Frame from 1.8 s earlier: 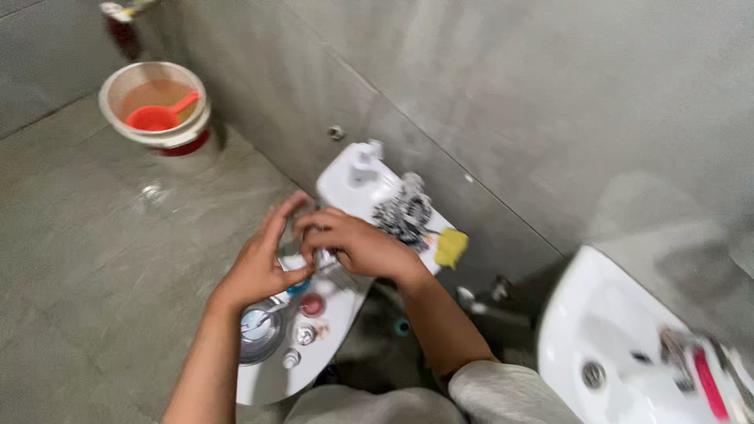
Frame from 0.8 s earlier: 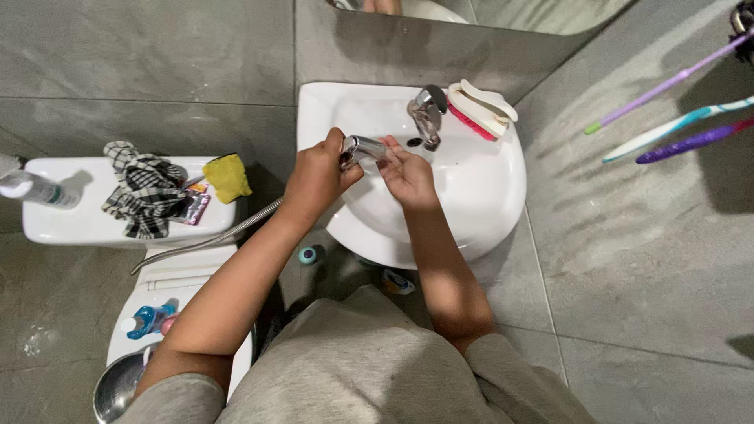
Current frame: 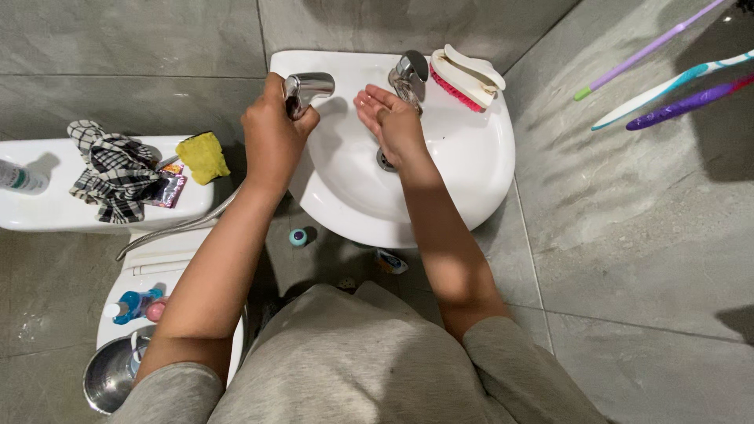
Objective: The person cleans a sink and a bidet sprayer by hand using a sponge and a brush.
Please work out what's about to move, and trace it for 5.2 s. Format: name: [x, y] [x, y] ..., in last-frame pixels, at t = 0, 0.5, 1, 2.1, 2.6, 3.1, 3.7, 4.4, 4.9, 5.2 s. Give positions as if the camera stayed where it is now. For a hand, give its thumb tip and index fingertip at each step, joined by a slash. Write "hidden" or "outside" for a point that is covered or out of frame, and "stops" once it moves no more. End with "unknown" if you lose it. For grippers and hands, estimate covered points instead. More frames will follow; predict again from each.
chrome bidet sprayer: [303, 91] [305, 106] [321, 122] [338, 139] [331, 131] [327, 119] [280, 118] [348, 126] [360, 116] [358, 80]
left hand: [310, 108]/[286, 98] [317, 122]/[290, 110] [332, 135]/[305, 120] [347, 162]/[322, 131] [343, 153]/[314, 134] [336, 141]/[315, 115] [284, 142]/[259, 108] [347, 146]/[327, 124] [358, 138]/[342, 116] [358, 106]/[337, 81]
right hand: [374, 103]/[366, 88] [501, 188]/[499, 171] [430, 246]/[425, 253] [373, 133]/[376, 136] [383, 143]/[386, 145] [405, 175]/[404, 172] [474, 211]/[439, 189] [399, 113]/[384, 103] [409, 103]/[400, 87] [458, 96]/[447, 76]

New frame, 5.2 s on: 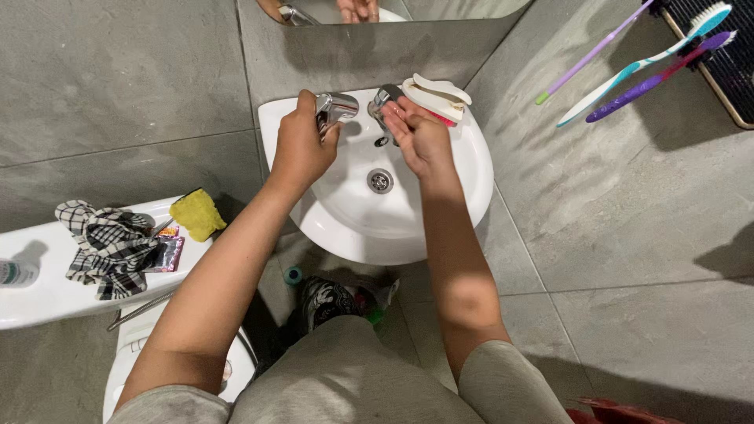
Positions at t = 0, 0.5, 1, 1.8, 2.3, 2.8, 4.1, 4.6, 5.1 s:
chrome bidet sprayer: [333, 108] [368, 104] [383, 76] [372, 66] [369, 63] [372, 62] [380, 69] [367, 66] [361, 61]
left hand: [336, 127]/[319, 110] [369, 124]/[349, 98] [385, 95]/[365, 76] [375, 81]/[355, 66] [374, 80]/[351, 65] [378, 81]/[355, 68] [386, 85]/[366, 76] [369, 83]/[353, 67] [359, 78]/[344, 56]
right hand: [409, 113]/[399, 100] [407, 117]/[393, 111] [410, 77]/[401, 73] [398, 69]/[387, 69] [387, 70]/[381, 71] [388, 69]/[379, 67] [436, 104]/[457, 87] [433, 109]/[456, 98] [387, 66]/[379, 55]

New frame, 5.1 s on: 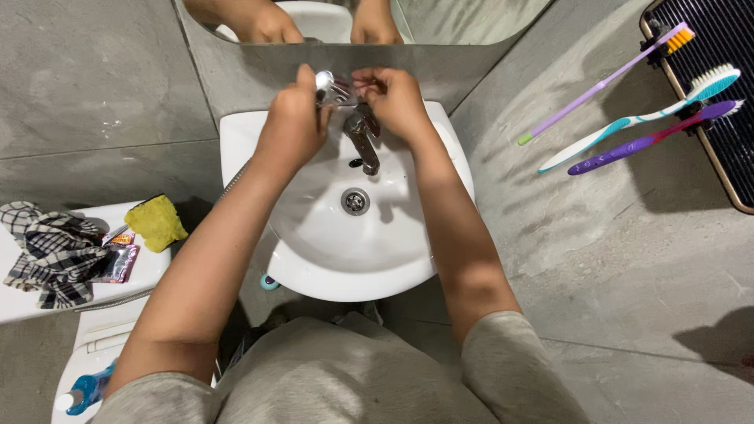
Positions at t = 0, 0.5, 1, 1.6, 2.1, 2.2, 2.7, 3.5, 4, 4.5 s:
chrome bidet sprayer: [330, 88] [305, 82] [257, 88] [272, 103] [228, 119] [215, 117] [215, 148] [263, 228] [315, 185] [337, 194]
left hand: [329, 106]/[310, 82] [309, 98]/[284, 65] [267, 103]/[237, 88] [276, 122]/[253, 92] [237, 141]/[208, 115] [227, 141]/[199, 104] [217, 172]/[198, 145] [263, 248]/[254, 219] [322, 207]/[301, 181] [335, 214]/[332, 186]
right hand: [364, 89]/[356, 76] [367, 73]/[354, 79] [351, 87]/[334, 95] [320, 102]/[308, 104] [285, 102]/[273, 102] [277, 107]/[265, 106] [255, 157]/[245, 159] [304, 211]/[301, 218] [371, 185]/[359, 181] [363, 198]/[353, 195]

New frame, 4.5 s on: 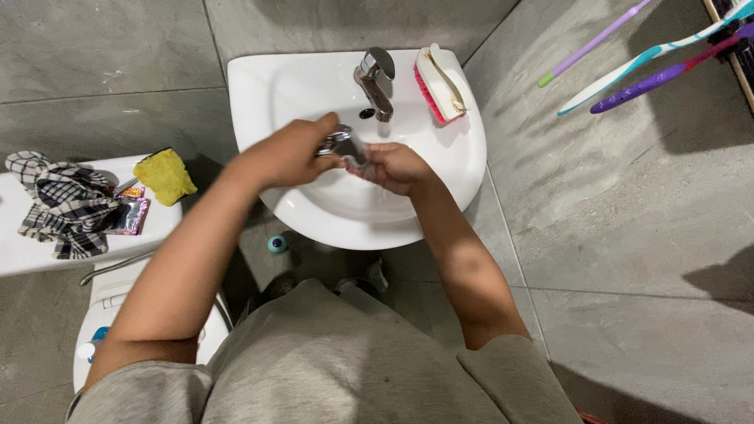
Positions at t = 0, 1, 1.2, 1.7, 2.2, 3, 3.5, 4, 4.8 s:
chrome bidet sprayer: [342, 144] [336, 134] [363, 124] [349, 87] [349, 71] [367, 58] [382, 67] [374, 36] [387, 50]
white scrub brush with pink bristles: [439, 86] [439, 86] [439, 86] [439, 86] [439, 86] [431, 96] [424, 107] [435, 149] [488, 137]
left hand: [340, 165]/[337, 136] [339, 161]/[324, 130] [361, 146]/[347, 121] [350, 110]/[329, 84] [350, 91]/[328, 65] [368, 78]/[347, 49] [382, 88]/[366, 61] [374, 56]/[354, 32] [385, 73]/[365, 47]
right hand: [369, 154]/[358, 151] [413, 174]/[412, 164] [396, 136]/[376, 139] [400, 104]/[379, 114] [428, 92]/[412, 89] [447, 88]/[453, 79] [434, 105]/[422, 105] [441, 142]/[448, 138] [497, 130]/[511, 135]

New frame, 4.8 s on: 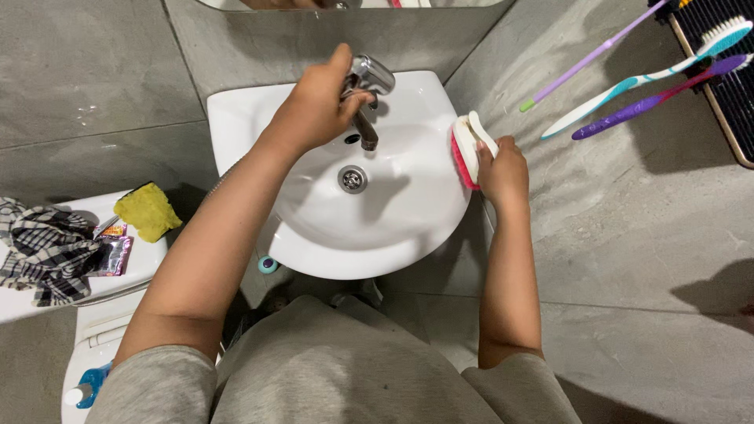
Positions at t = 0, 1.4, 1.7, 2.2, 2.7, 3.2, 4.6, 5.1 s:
chrome bidet sprayer: [369, 75] [410, 159] [401, 120] [406, 136] [338, 78] [338, 97] [309, 52] [325, 100]
white scrub brush with pink bristles: [471, 151] [488, 122] [491, 124] [481, 129] [447, 95] [406, 93] [411, 98] [411, 98]
left hand: [368, 96]/[347, 73] [411, 178]/[397, 158] [404, 141]/[383, 123] [407, 153]/[393, 140] [349, 97]/[322, 84] [348, 119]/[318, 101] [315, 66]/[294, 50] [332, 126]/[307, 102]
right hand: [479, 143]/[493, 147] [500, 117]/[516, 119] [504, 120]/[518, 126] [494, 122]/[506, 125] [457, 93]/[471, 86] [417, 98]/[429, 68] [382, 78]/[382, 67] [415, 92]/[402, 96]

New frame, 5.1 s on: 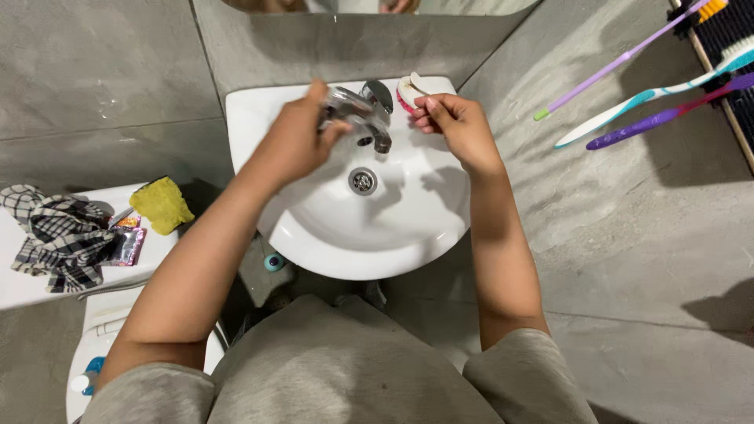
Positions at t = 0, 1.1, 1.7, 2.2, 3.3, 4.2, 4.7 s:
chrome bidet sprayer: [342, 105] [349, 139] [265, 163] [211, 129] [438, 179] [401, 136] [375, 106]
white scrub brush with pink bristles: [412, 95] [412, 95] [412, 95] [412, 95] [412, 95] [412, 95] [438, 109]
left hand: [348, 130]/[324, 106] [345, 153]/[329, 140] [264, 182]/[252, 155] [209, 144]/[182, 118] [432, 193]/[420, 176] [402, 154]/[385, 133] [381, 126]/[356, 117]
right hand: [431, 99]/[417, 103] [446, 168]/[442, 173] [453, 174]/[451, 178] [453, 177]/[452, 182] [447, 194]/[437, 194] [472, 124]/[466, 122] [452, 116]/[456, 121]

